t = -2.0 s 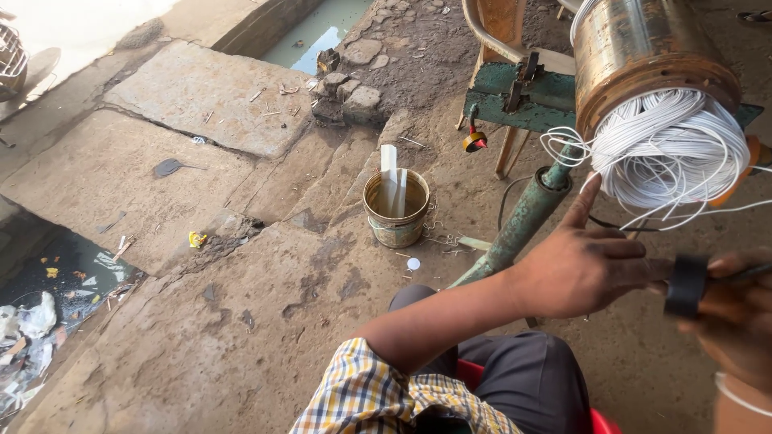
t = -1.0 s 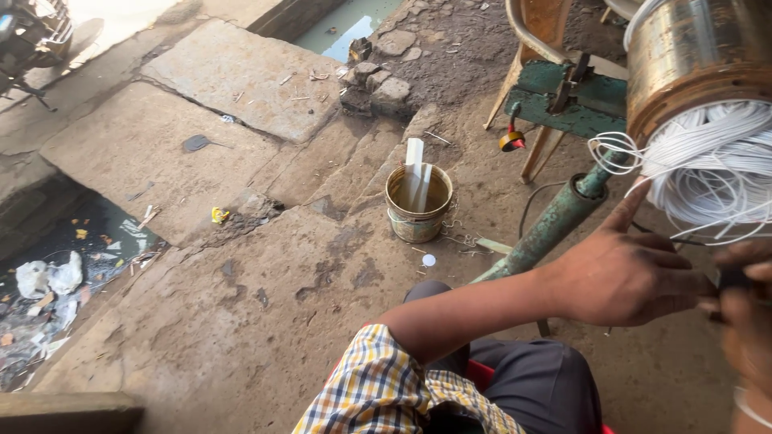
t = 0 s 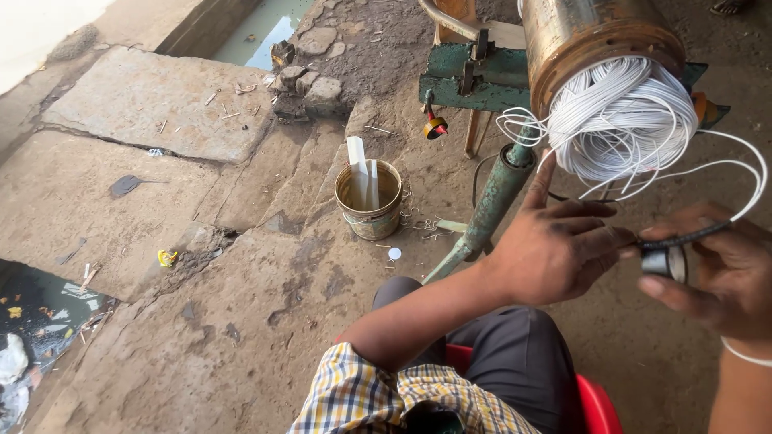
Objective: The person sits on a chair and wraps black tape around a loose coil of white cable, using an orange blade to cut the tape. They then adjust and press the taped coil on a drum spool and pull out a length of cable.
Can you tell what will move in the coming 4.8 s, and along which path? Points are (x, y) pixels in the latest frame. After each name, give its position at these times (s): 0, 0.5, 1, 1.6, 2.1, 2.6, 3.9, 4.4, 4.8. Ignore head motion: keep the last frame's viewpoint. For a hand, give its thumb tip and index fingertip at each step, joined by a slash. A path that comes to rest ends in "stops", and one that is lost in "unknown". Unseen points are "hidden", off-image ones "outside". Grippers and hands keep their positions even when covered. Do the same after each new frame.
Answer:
black tape roll: (663, 263) (649, 216) (655, 274) (654, 258) (649, 227) (635, 254) (643, 254) (637, 216) (652, 251)
black-taped white cable lead: (688, 236) (703, 240) (693, 234) (683, 237) (698, 232) (675, 231) (654, 233) (677, 230) (677, 230)
left hand: (618, 257)/(629, 242) (623, 264)/(626, 245) (612, 256)/(628, 240) (613, 259)/(624, 241) (623, 261)/(625, 241) (601, 255)/(605, 246) (604, 246)/(610, 231) (618, 262)/(618, 242) (622, 252)/(631, 235)
right hand: (643, 288)/(649, 239) (636, 234)/(674, 220) (674, 312)/(673, 237) (638, 280)/(648, 233) (648, 234)/(675, 225) (658, 281)/(674, 221) (625, 277)/(633, 231) (646, 249)/(673, 224) (644, 271)/(653, 228)

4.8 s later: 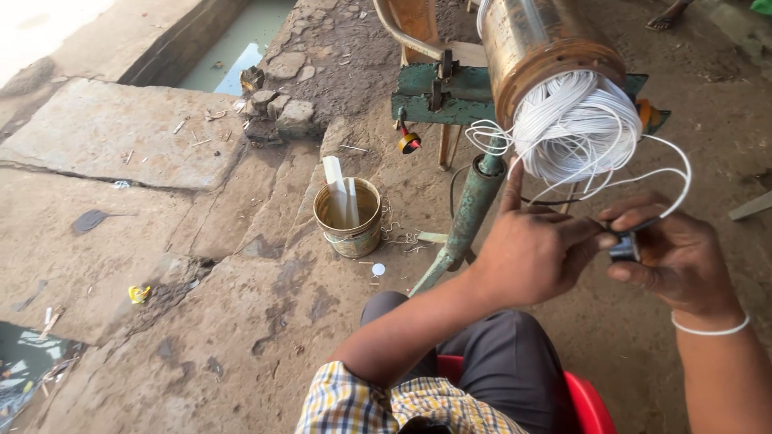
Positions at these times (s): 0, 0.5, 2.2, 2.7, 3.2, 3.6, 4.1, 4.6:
black tape roll: (624, 246) (617, 204) (636, 203) (634, 216) (632, 228) (630, 238) (601, 237) (580, 196)
black-taped white cable lead: (643, 224) (665, 219) (658, 185) (644, 199) (630, 213) (619, 224) (597, 223) (607, 220)
left hand: (596, 249)/(602, 232) (612, 256)/(614, 233) (638, 244)/(642, 204) (629, 232)/(629, 215) (625, 231)/(617, 226) (585, 248)/(591, 235) (575, 241)/(572, 231) (573, 244)/(577, 232)
right hand: (619, 265)/(621, 224) (619, 220)/(646, 220) (624, 229)/(636, 193) unknown

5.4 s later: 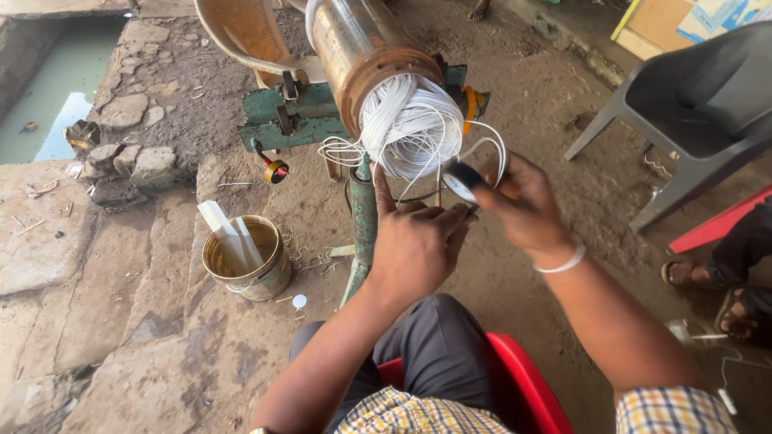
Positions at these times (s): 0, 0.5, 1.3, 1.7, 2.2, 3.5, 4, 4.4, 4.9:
black tape roll: (464, 183) (492, 200) (497, 207) (479, 184) (496, 202) (467, 187) (500, 194) (476, 194) (503, 195)
left hand: (464, 225)/(463, 209) (462, 220)/(461, 207) (464, 222)/(461, 209) (468, 223)/(465, 209) (462, 224)/(459, 211) (462, 230)/(460, 220) (458, 226)/(453, 222) (462, 229)/(459, 219) (453, 227)/(451, 220)
right hand: (480, 196)/(491, 181) (476, 225)/(474, 191) (486, 231)/(478, 192) (493, 202)/(488, 177) (484, 226)/(479, 192) (475, 184)/(485, 171) (492, 219)/(484, 188) (462, 177)/(467, 159) (497, 218)/(482, 186)

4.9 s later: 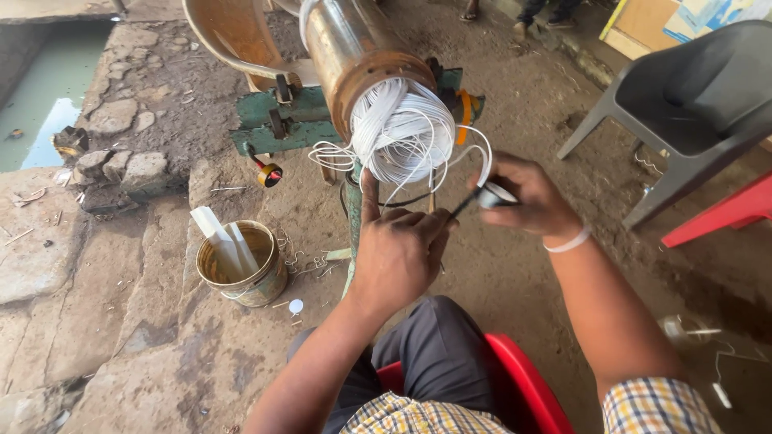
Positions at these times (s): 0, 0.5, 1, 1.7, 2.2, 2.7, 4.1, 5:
black tape roll: (498, 195) (480, 206) (487, 155) (499, 92) (486, 110) (605, 68) (473, 266) (444, 304)
metal drum with white cable coil: (379, 80) (379, 80) (379, 80) (379, 80) (379, 80) (379, 80) (355, 72) (398, 107)
green metal swivel stand: (297, 119) (297, 119) (297, 119) (297, 119) (297, 119) (297, 119) (280, 114) (288, 115)
black-taped white cable lead: (466, 203) (454, 203) (468, 140) (465, 135) (463, 146) (458, 152) (440, 172) (505, 176)
left hand: (450, 228)/(447, 221) (436, 227)/(446, 192) (461, 147)/(443, 149) (458, 153)/(455, 137) (456, 167)/(453, 151) (439, 169)/(440, 154) (363, 152)/(363, 136) (439, 315)/(432, 288)
right hand: (493, 218)/(477, 187) (493, 209)/(475, 186) (474, 227)/(471, 217) (498, 147)/(490, 116) (481, 145)/(480, 130) (546, 62)/(577, 69) (453, 247)/(459, 244) (437, 329)/(432, 277)

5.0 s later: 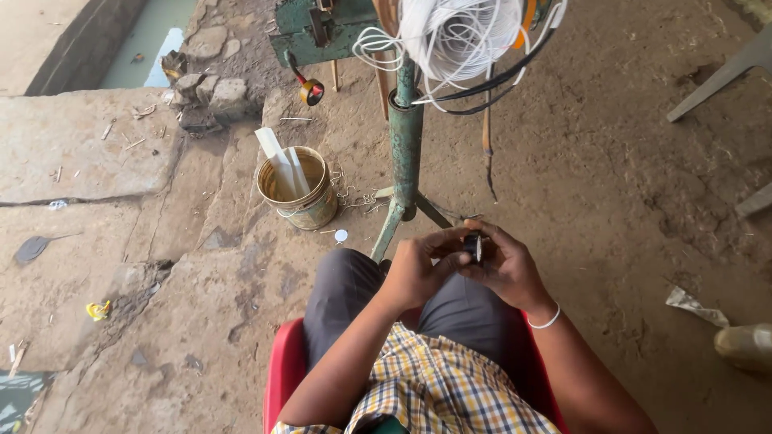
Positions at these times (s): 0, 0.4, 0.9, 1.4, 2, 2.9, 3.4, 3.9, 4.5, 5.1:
black tape roll: (473, 247) (471, 241) (591, 123) (553, 111) (521, 151) (442, 148) (438, 159) (431, 156) (442, 114) (446, 148)
metal drum with white cable coil: (456, 24) outside outside outside stops
green metal swivel stand: (338, 27) (333, 35) (352, 38) (320, 17) stops
black-taped white cable lead: (513, 70) (513, 70) (513, 70) (482, 86) (477, 56) (471, 51) (475, 43) (477, 52) (473, 57) (472, 46)
left hand: (464, 257)/(463, 230) (419, 178)/(405, 139) (401, 80)/(362, 0) (449, 157)/(483, 123) (432, 147)/(458, 116) (419, 145)/(450, 113) (411, 149)/(449, 130) (426, 145)/(442, 120) (416, 128)/(418, 120) (422, 134)/(436, 115)
right hand: (461, 270)/(466, 220) (462, 261)/(466, 217) (638, 121)/(582, 96) (610, 106)/(540, 89) (526, 167)/(517, 126) (433, 161)/(450, 107) (432, 174)/(438, 128) (423, 177)/(434, 136) (455, 126)/(460, 122) (434, 164)/(446, 130)

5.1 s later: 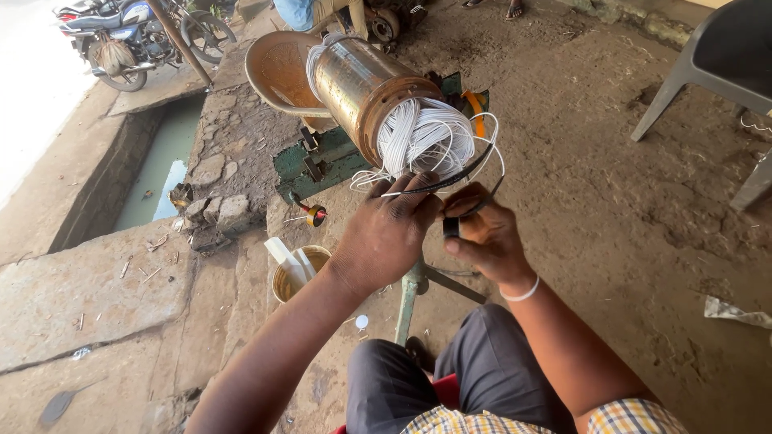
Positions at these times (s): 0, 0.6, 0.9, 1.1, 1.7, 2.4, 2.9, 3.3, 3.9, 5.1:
black tape roll: (451, 227) (447, 202) (456, 231) (468, 223) (497, 183) (489, 208) (488, 229) (492, 209) (485, 213) (492, 210)
black-taped white cable lead: (463, 174) (464, 177) (475, 169) (485, 168) (516, 151) (498, 175) (497, 176) (501, 171) (499, 166) (506, 163)
black-taped white cable lead: (476, 206) (478, 204) (484, 206) (496, 199) (526, 185) (518, 197) (513, 199) (518, 192) (511, 198) (517, 187)
left hand: (427, 221)/(435, 202) (430, 225)/(436, 210) (434, 221)/(447, 206) (444, 217)/(456, 200) (466, 215)/(477, 195) (457, 228)/(468, 213) (464, 226)/(469, 213) (464, 228)/(472, 211) (467, 226)/(472, 212) (468, 221)/(475, 206)
right hand: (444, 243)/(447, 212) (453, 217)/(459, 212) (457, 247)/(468, 206) (466, 238)/(470, 199) (493, 207)/(498, 189) (500, 234)/(505, 198) (487, 243)/(485, 208) (507, 243)/(505, 194) (486, 241)/(487, 196) (490, 228)/(494, 198)

